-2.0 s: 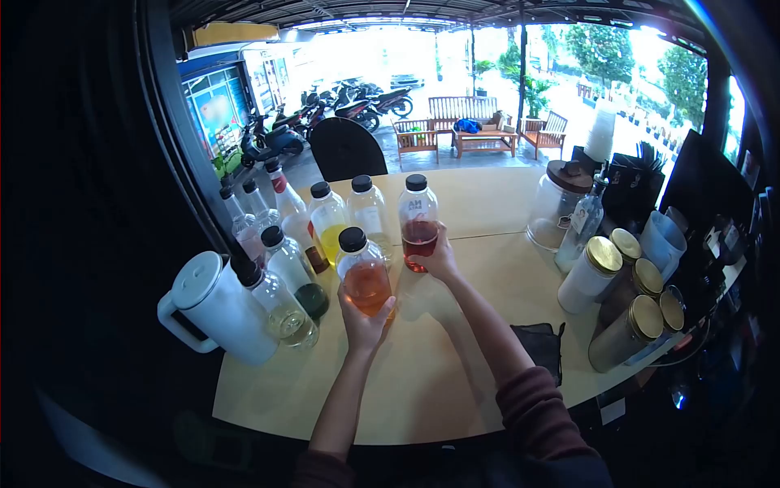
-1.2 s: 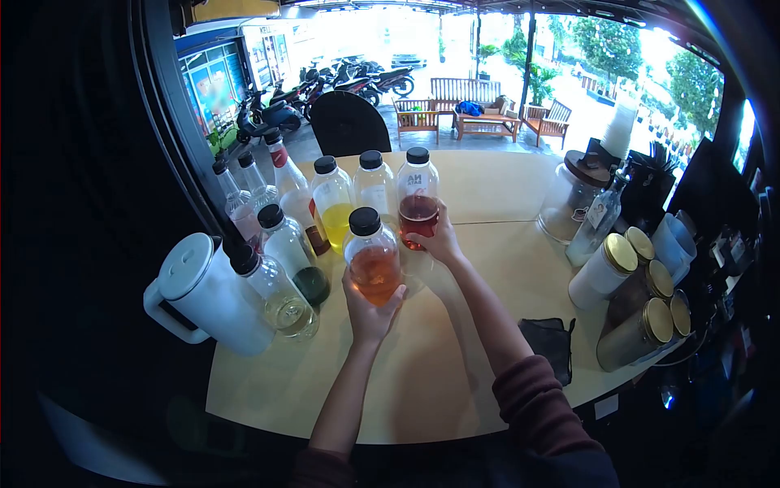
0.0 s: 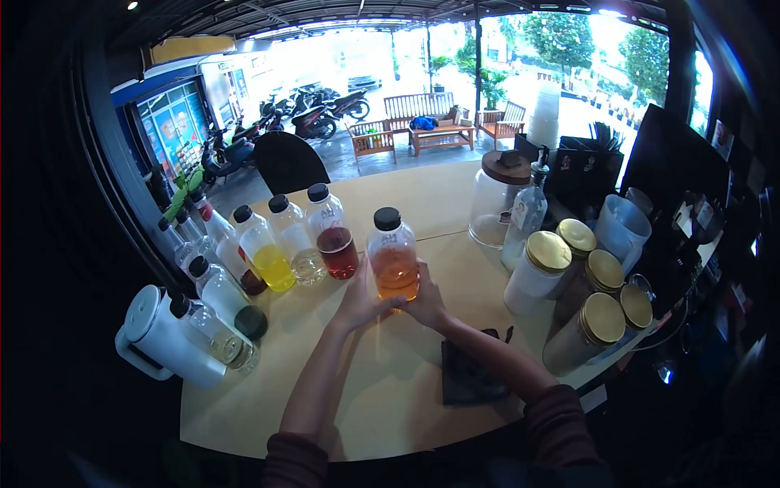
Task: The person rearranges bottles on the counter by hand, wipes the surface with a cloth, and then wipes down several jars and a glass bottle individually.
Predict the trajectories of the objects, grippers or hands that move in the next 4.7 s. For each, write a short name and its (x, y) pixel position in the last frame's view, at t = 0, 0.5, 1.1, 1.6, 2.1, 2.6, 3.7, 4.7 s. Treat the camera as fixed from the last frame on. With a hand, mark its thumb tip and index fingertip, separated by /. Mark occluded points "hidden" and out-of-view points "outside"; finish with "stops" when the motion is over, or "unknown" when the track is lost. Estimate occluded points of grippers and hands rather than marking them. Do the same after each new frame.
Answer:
bottle of orange syrup: (392, 256) (378, 222) (368, 220) stops
bottle of pale clear syrup: (216, 335) (216, 335) (216, 335) (216, 335) (216, 335) (212, 327) (417, 229) (405, 212)
bottle of green syrup: (227, 299) (227, 299) (227, 299) (227, 299) (227, 299) (227, 299) (263, 298) (310, 308)
left hand: (404, 296)/(380, 252) (341, 209)/(317, 174) (336, 221)/(313, 180) (338, 230)/(308, 190) (219, 360)/(193, 348) (205, 378)/(183, 363) (294, 315)/(259, 285) (344, 331)/(306, 294)
right hand: (388, 297)/(410, 257) (371, 260)/(391, 224) (363, 258)/(382, 220) (366, 264)/(367, 235) (265, 353)/(267, 317) (223, 363)/(233, 321) (409, 260)/(436, 227) (398, 244)/(418, 209)

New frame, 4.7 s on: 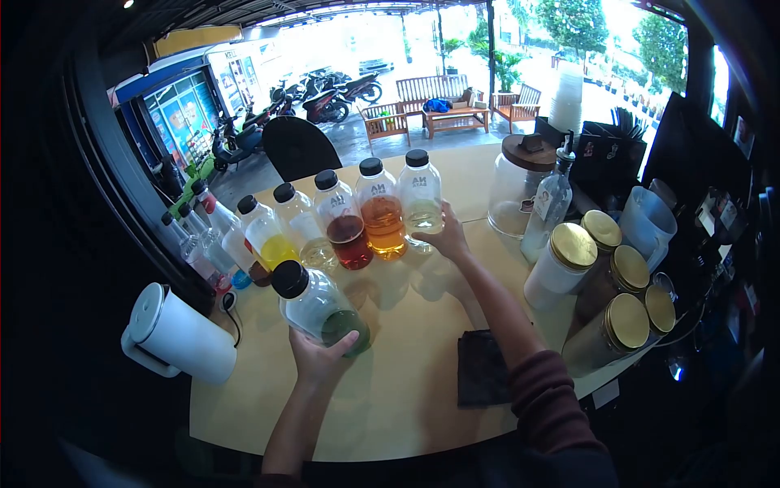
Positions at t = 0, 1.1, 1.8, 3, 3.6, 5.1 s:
bottle of green syrup: (317, 307) (477, 198) (462, 197) stops
dark cloth: (481, 371) (481, 371) (481, 371) (481, 371) (483, 380) (529, 367)
left hand: (354, 330)/(313, 291) (438, 195)/(409, 153) (440, 207)/(417, 153) (443, 208)/(421, 156) (437, 365)/(438, 348) (490, 372)/(500, 329)
right hand: (413, 233)/(434, 195) (461, 237)/(493, 205) (448, 230)/(482, 204) (449, 239)/(481, 207) (484, 367)/(489, 341) (554, 283)/(543, 256)

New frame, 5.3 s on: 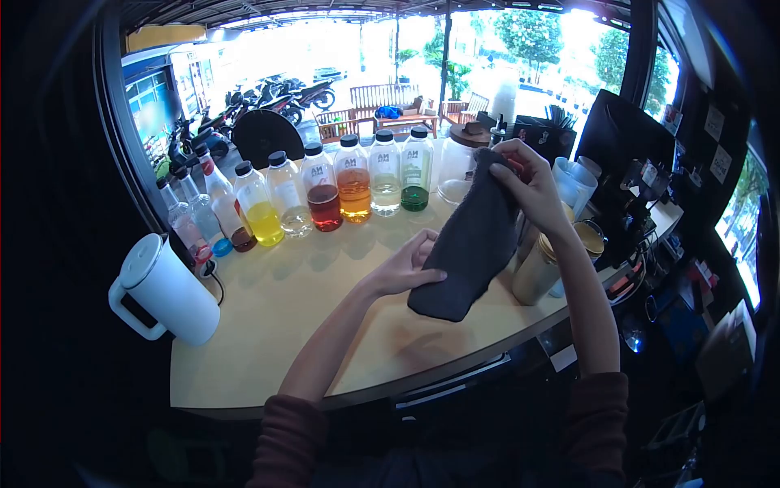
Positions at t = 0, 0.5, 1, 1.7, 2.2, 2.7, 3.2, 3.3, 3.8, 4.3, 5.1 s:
dark cloth: (473, 242) (450, 231) (376, 261) (386, 254) (246, 318) (356, 283) (177, 393) (193, 402) (446, 312) (274, 293) (354, 327)
left hand: (446, 270)/(448, 246) (379, 238)/(384, 221) (310, 308)/(306, 295) (211, 356)/(207, 347) (159, 375)/(154, 368) (162, 399)/(153, 392) (161, 422)/(151, 416) (162, 412)/(153, 406) (201, 365)/(193, 355) (226, 345)/(217, 335) (309, 329)/(301, 316)
right hand: (491, 163)/(487, 152) (490, 269)/(478, 249) (357, 269)/(359, 241) (370, 261)/(375, 235) (235, 338)/(222, 314) (334, 302)/(333, 278) (187, 424)/(172, 408) (201, 428)/(182, 410) (421, 319)/(449, 295) (256, 307)/(262, 280) (343, 364)/(343, 330)

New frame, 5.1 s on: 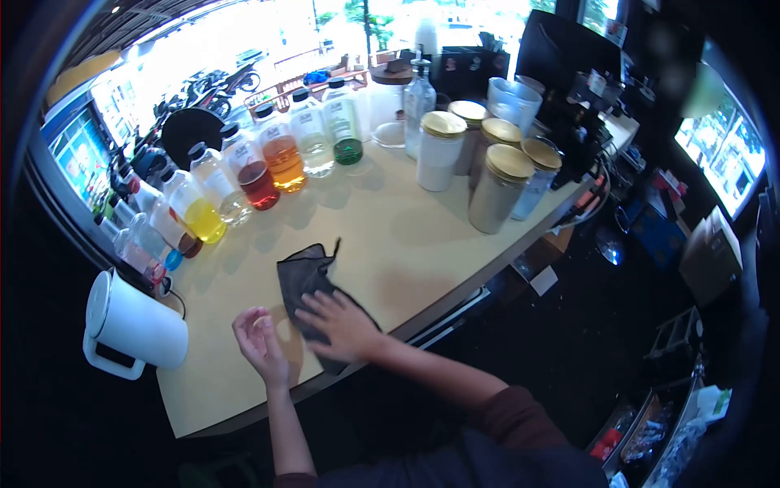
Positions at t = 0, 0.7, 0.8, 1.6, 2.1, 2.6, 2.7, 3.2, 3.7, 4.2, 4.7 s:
dark cloth: (317, 300) (513, 284) (484, 281) (425, 216) stops
white electric kettle: (136, 323) (136, 323) (136, 323) (136, 323) (136, 323) (136, 323) (136, 323) (136, 338) (137, 353) stops
gold-lidded jar of beige powder: (500, 189) (500, 189) (500, 189) (499, 179) (455, 204) (203, 286) (189, 271) (169, 263) (162, 259) stops
left hand: (264, 316)/(253, 305) (472, 290)/(463, 262) (495, 284)/(485, 250) (521, 209)/(489, 171) (484, 246)/(442, 196) (161, 349)/(120, 344) (119, 366)/(99, 378) (111, 383)/(109, 378) (113, 400)/(111, 396) (116, 403)/(102, 414) (287, 280)/(271, 265)
right hand: (312, 343)/(303, 307) (527, 262)/(528, 247) (508, 259)/(507, 238) (529, 225)/(537, 205) (463, 262)/(474, 194) (219, 330)/(204, 269) (197, 310)/(192, 257) (171, 290)/(176, 251) (166, 284)/(168, 246) (178, 284)/(185, 251) (373, 249)/(374, 245)

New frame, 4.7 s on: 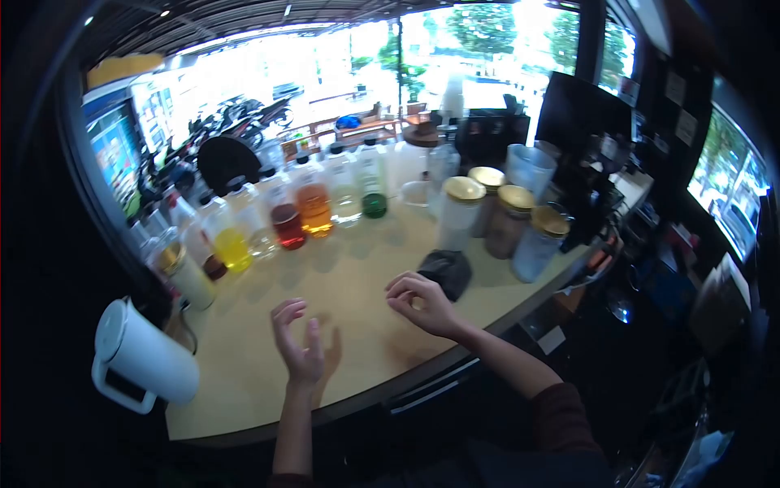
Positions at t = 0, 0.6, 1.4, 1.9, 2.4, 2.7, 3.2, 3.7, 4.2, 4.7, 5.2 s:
gold-lidded jar of bluish-white powder: (540, 244) (537, 243) (250, 287) (187, 303) stops
gold-lidded jar of light brown powder: (508, 221) (508, 221) (508, 221) (508, 221) (508, 221) (508, 221) (508, 221) (507, 221) (402, 260) (232, 272) (211, 265)
left hand: (312, 317)/(300, 302) (516, 268)/(513, 245) (261, 336)/(226, 314) (212, 349)/(192, 337) (211, 346)/(191, 336) (222, 337)/(205, 323) (435, 271)/(430, 246) (485, 266)/(480, 241) (418, 303)/(366, 259) (257, 327)/(232, 316) (253, 332)/(235, 322)
right hand: (391, 300)/(392, 296) (524, 262)/(548, 242) (261, 319)/(258, 273) (194, 324)/(193, 290) (189, 328)/(195, 289) (219, 320)/(222, 305) (501, 239)/(524, 223) (493, 242)/(521, 222) (401, 308)/(409, 253) (238, 300)/(243, 260) (212, 290)/(227, 255)

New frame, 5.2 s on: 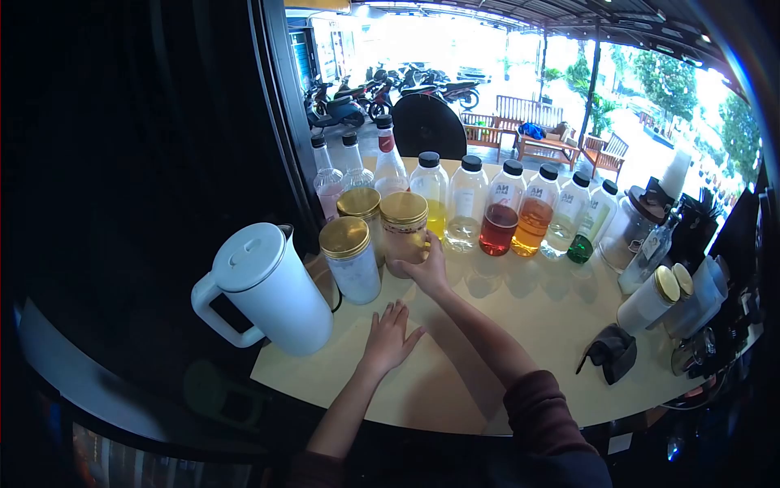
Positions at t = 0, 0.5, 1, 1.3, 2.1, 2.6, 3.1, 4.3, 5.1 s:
gold-lidded jar of white powder: (648, 300) (648, 300) (648, 300) (648, 300) (670, 305) (584, 323) (423, 276) (392, 256) (392, 256)
left hand: (423, 327)/(403, 303) (420, 326)/(403, 303) (463, 329)/(455, 303) (613, 328)/(613, 296) (680, 331)/(674, 286) (598, 364)/(578, 300) (388, 287)/(364, 240) (461, 306)/(461, 270) (644, 342)/(648, 320)
right hand: (394, 259)/(424, 229) (397, 257)/(430, 230) (496, 317)/(500, 315) (635, 324)/(653, 313) (650, 351)/(675, 335) (562, 363)/(592, 311) (418, 312)/(439, 262) (465, 327)/(470, 305) (653, 300)/(680, 300)

